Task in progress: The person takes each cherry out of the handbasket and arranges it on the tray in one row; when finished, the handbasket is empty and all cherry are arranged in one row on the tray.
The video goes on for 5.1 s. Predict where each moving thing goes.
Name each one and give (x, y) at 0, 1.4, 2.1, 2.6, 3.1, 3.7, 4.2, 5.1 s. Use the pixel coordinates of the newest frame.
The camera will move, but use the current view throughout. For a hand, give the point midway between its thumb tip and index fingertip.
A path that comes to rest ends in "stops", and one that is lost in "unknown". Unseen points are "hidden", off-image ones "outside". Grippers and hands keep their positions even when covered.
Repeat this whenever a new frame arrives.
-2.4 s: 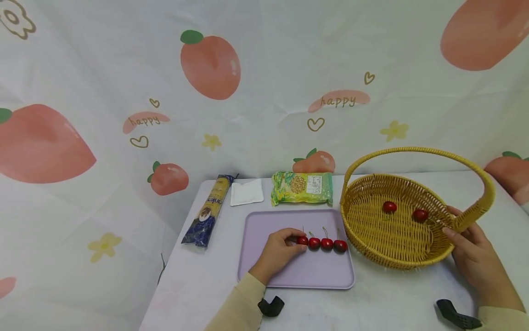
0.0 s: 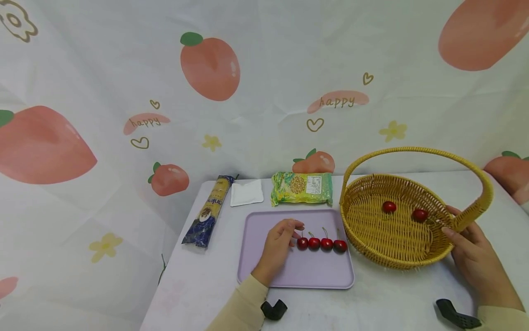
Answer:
left hand: (298, 225) (375, 192) (393, 179) (396, 190) (398, 207) (394, 221) (398, 215) (400, 206)

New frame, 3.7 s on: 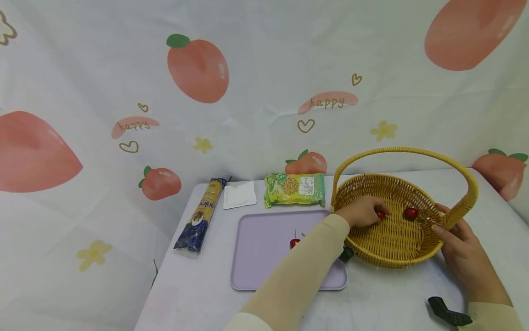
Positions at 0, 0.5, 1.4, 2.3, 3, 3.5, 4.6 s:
red cherry: (381, 214) (384, 211) (385, 205) (364, 228) (292, 244) (273, 238) (283, 244)
left hand: (385, 220) (390, 214) (390, 206) (368, 228) (294, 244) (275, 239) (284, 246)

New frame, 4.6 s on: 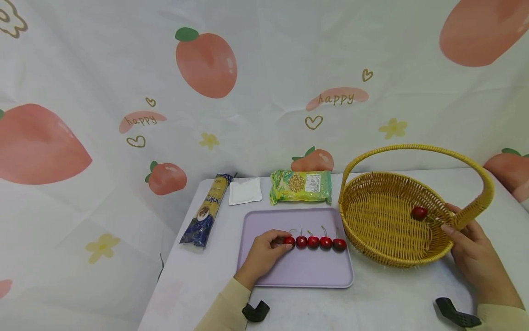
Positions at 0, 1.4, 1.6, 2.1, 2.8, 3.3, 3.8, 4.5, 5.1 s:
red cherry: (419, 212) (419, 212) (419, 212) (419, 212) (419, 212) (419, 212) (419, 212) (419, 213) (421, 232)
left hand: (290, 244) (278, 229) (276, 226) (292, 223) (357, 212) (398, 203) (416, 188) (426, 217) (427, 240)

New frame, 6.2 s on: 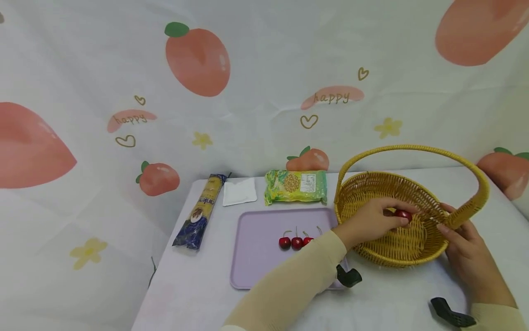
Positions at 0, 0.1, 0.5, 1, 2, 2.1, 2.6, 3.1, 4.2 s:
red cherry: (403, 216) (400, 215) (386, 224) (353, 234) (262, 236) (261, 236) (267, 239) (272, 242) (273, 243)
left hand: (414, 218) (411, 218) (397, 226) (361, 234) (264, 236) (262, 236) (268, 240) (273, 243) (272, 244)

